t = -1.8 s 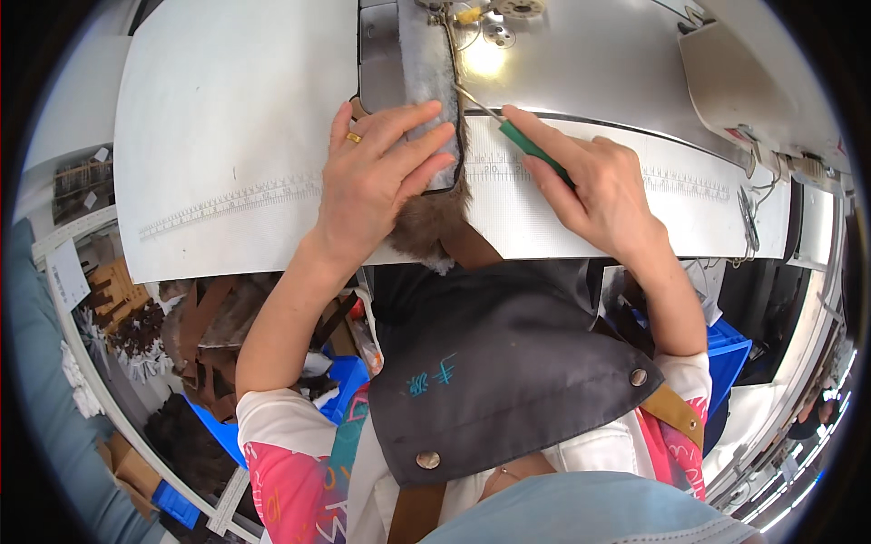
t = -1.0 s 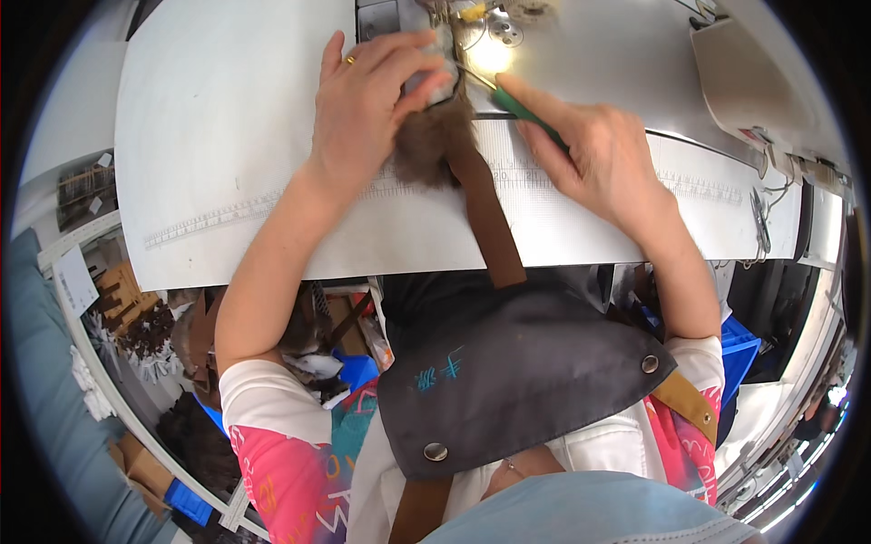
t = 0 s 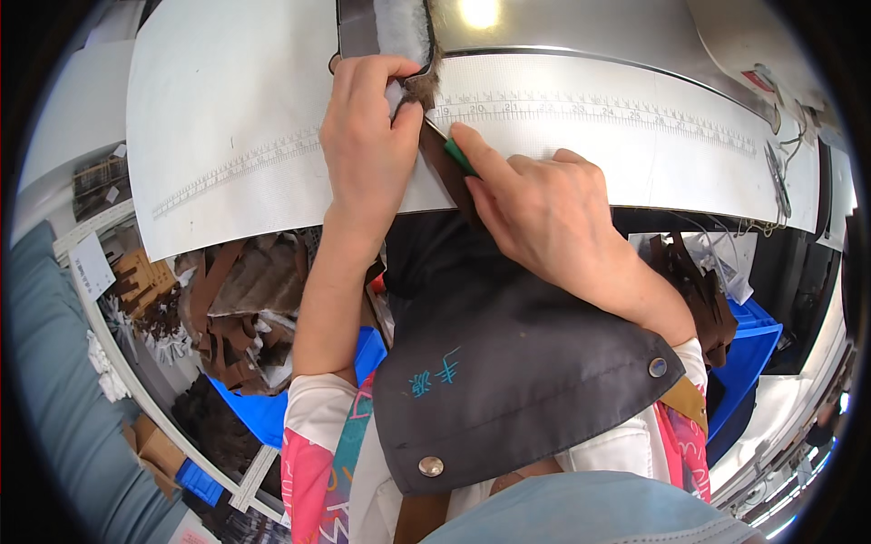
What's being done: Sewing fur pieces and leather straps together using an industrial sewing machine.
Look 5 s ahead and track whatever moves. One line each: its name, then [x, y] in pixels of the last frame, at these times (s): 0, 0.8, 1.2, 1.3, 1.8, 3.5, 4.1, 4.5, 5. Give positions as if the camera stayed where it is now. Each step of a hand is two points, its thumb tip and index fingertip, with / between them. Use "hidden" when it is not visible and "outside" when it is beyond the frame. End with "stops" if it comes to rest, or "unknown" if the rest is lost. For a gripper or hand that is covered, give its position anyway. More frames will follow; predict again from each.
green-handled awl: [455, 152] [482, 135] [465, 145] [466, 145] [488, 166] [502, 140] [494, 133] [493, 135] [505, 124]
fur piece with white lining and brown strap: [408, 48] [409, 47] [422, 50] [425, 54] [406, 45] [407, 52] [405, 55] [403, 42] [403, 39]
left hand: [402, 96]/[404, 70] [416, 77]/[387, 58] [433, 49]/[413, 37] [415, 60]/[410, 43] [398, 109]/[421, 75] [394, 113]/[417, 104] [404, 125]/[404, 104] [415, 100]/[415, 81] [414, 105]/[422, 83]
right hand: [488, 181]/[463, 132] [507, 169]/[491, 117] [499, 178]/[479, 132] [498, 179]/[479, 134] [512, 196]/[496, 149] [526, 168]/[505, 120] [531, 159]/[497, 113] [529, 162]/[498, 116] [527, 151]/[509, 104]

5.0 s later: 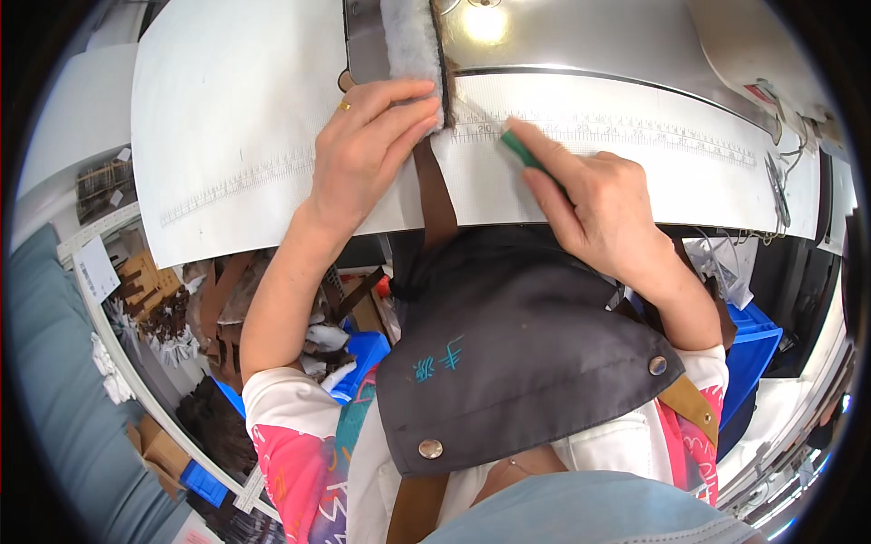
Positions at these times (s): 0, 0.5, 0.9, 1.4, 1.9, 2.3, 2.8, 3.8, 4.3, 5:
green-handled awl: [514, 143] [460, 121] [529, 98] [487, 30] [497, 49] [495, 44] [501, 40] [504, 50] [534, 23] [505, 51]
fur piece with white lining and brown strap: [415, 54] [419, 48] [412, 51] [418, 46] [421, 45] [413, 21] [421, 11] [415, 12] [414, 8] [411, 4]
left hand: [425, 120]/[434, 100] [429, 122]/[433, 101] [430, 124]/[430, 105] [438, 127]/[433, 110] [434, 125]/[440, 104] [425, 79]/[431, 60] [422, 35]/[419, 23] [403, 32]/[409, 22] [415, 39]/[415, 31] [404, 43]/[413, 31]
right hand: [535, 169]/[519, 123] [491, 154]/[478, 103] [551, 130]/[522, 80] [511, 49]/[485, 14] [529, 64]/[494, 31] [527, 61]/[494, 29] [534, 59]/[504, 28] [536, 64]/[508, 38] [554, 46]/[533, 21] [533, 63]/[511, 39]

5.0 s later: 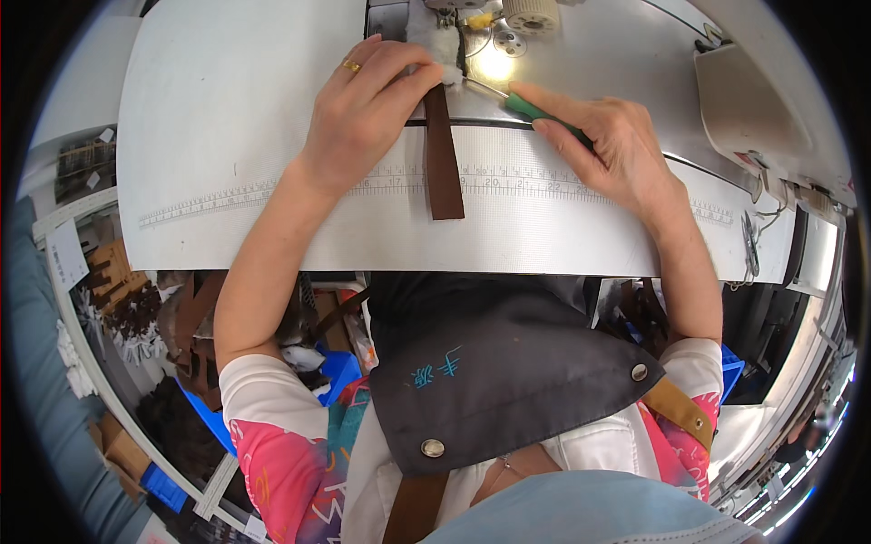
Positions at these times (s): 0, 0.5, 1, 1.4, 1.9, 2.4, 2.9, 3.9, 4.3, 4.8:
green-handled awl: [519, 105] [528, 102] [532, 91] [532, 83] [559, 67] [635, 80] [638, 75] [643, 58] [665, 76] [665, 76]
fur piece with white lining and brown strap: [437, 41] [440, 38] [435, 30] [434, 35] [425, 38] [407, 68] [404, 34] hidden hidden hidden
second fur piece with white lining and brown strap: hidden hidden hidden hidden hidden hidden hidden [237, 293] [316, 313] [663, 281]
left hand: [421, 80]/[435, 70] [435, 77]/[441, 64] [434, 71]/[441, 62] [436, 58]/[438, 45] [421, 31]/[423, 23] [385, 29]/[381, 22] outside [193, 315]/[191, 299] [462, 338]/[451, 334] [673, 370]/[728, 217]
right hand: [544, 121]/[526, 93] [553, 117]/[534, 90] [552, 105]/[538, 85] [552, 95]/[541, 73] [574, 86]/[566, 63] [650, 101]/[648, 73] [645, 87]/[641, 61] [648, 94]/[646, 68] [560, 270]/[476, 209] [697, 305]/[696, 268]

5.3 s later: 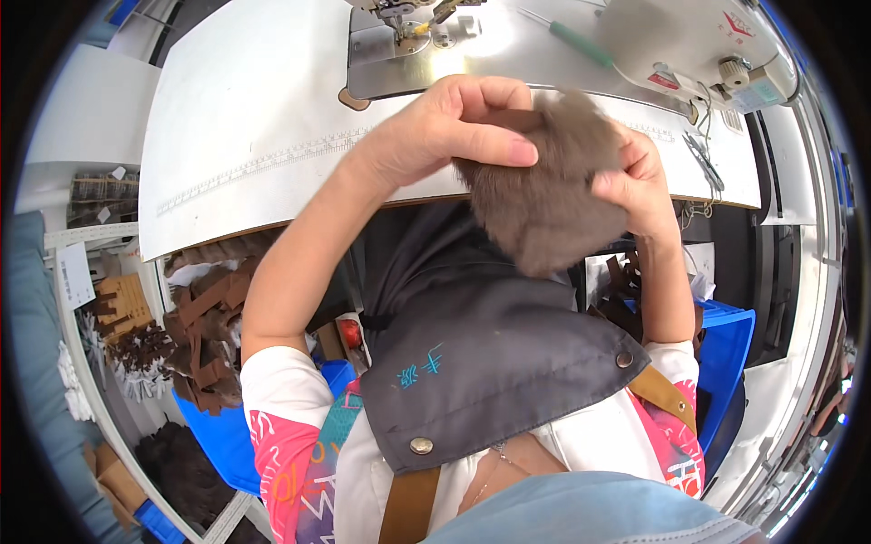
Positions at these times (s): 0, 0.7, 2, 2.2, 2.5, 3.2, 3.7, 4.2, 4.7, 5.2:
second fur piece with white lining and brown strap: [547, 184] [519, 163] [407, 167] [417, 170] [411, 184] [416, 193] [409, 195] [412, 203] [370, 212] [444, 147]
left hand: [527, 152]/[534, 135] [503, 126]/[510, 127] [371, 138]/[390, 150] [392, 151]/[401, 163] [391, 177]/[414, 164] [395, 203]/[399, 172] [392, 201]/[385, 185] [391, 201]/[369, 169] [333, 114]/[349, 90] [402, 57]/[413, 44]
right hand: [585, 173]/[574, 157] [567, 128]/[561, 101] [413, 218]/[393, 193] [408, 224]/[385, 199] [419, 192]/[422, 168] [421, 204]/[438, 191] [421, 203]/[423, 193] [419, 210]/[426, 193] [370, 169]/[338, 149] [422, 89]/[417, 81]

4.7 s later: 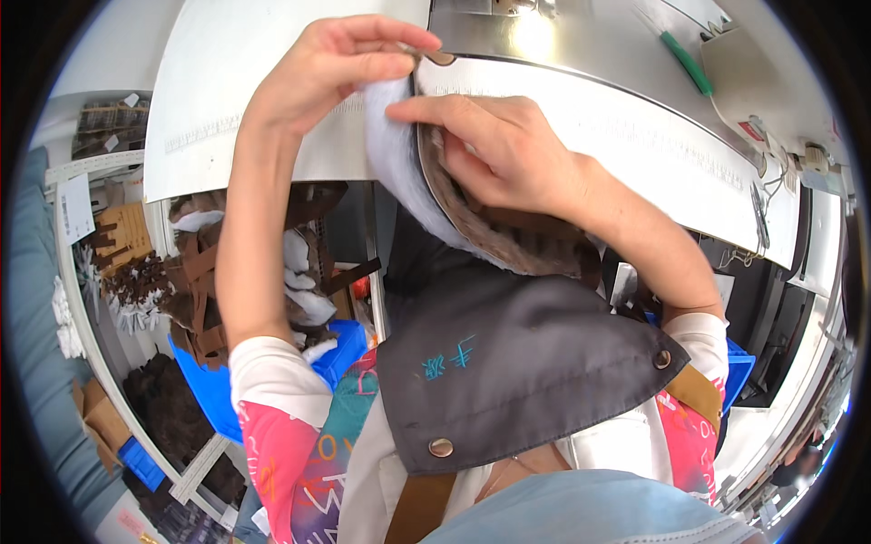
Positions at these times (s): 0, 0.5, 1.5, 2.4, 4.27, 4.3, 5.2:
second fur piece with white lining and brown strap: [438, 197] [522, 129] [521, 114] [514, 116] [470, 171] [476, 170] [466, 195]
left hand: [409, 66]/[432, 40] [487, 14]/[502, 3] [461, 12]/[486, 3] [468, 8]/[487, 3] [482, 203]/[476, 187] [482, 199]/[478, 182] [477, 250]/[442, 261]
right hand: [447, 145]/[414, 114] [510, 58]/[507, 48] [515, 34]/[516, 27] [519, 40]/[517, 34] [530, 191]/[529, 187] [552, 123]/[532, 133] [463, 187]/[444, 190]

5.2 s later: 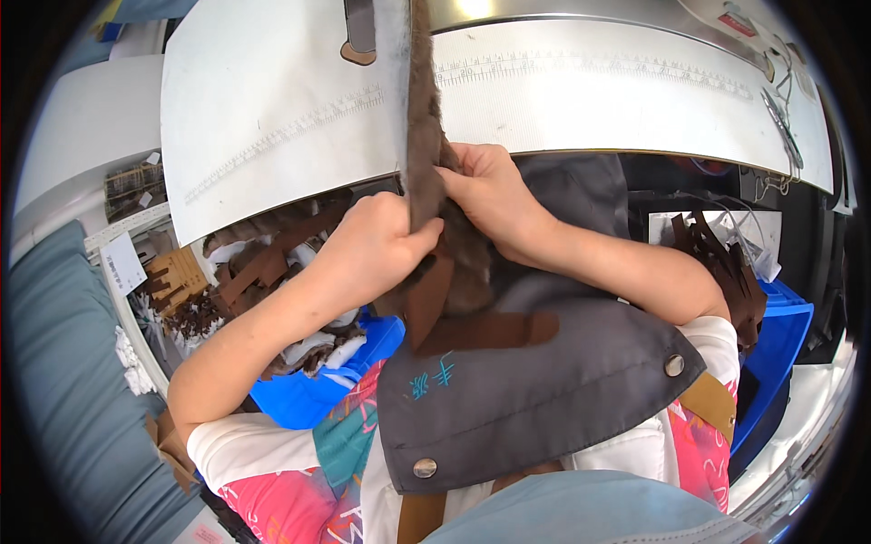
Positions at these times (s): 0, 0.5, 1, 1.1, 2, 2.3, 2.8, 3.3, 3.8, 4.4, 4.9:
green-handled awl: outside outside outside outside [635, 24] [486, 83] [467, 131] [479, 48] [468, 86] [500, 107] [520, 111]
second fur piece with white lining and brown strap: [427, 177] [439, 140] [435, 117] [446, 116] [437, 112] [440, 113] [435, 112] [436, 109] [436, 108] [439, 99] [434, 92]
left hand: [448, 229]/[421, 247] [435, 44]/[409, 2] [441, 46]/outside [448, 50]/outside [435, 62]/[427, 27] [427, 56]/[427, 27] [424, 55]/[426, 29] [425, 59]/[427, 28] [423, 59]/[425, 28] [430, 47]/[426, 21] [423, 36]/[423, 12]
right hand: [422, 170]/[406, 178] [445, 181]/[454, 191] [462, 189]/[483, 187] [475, 197]/[483, 190] [625, 29]/outside [477, 100]/[482, 30] [484, 124]/[454, 54] [477, 63]/[472, 9] [487, 82]/[452, 32] [500, 99]/[464, 53] [497, 107]/[487, 51]

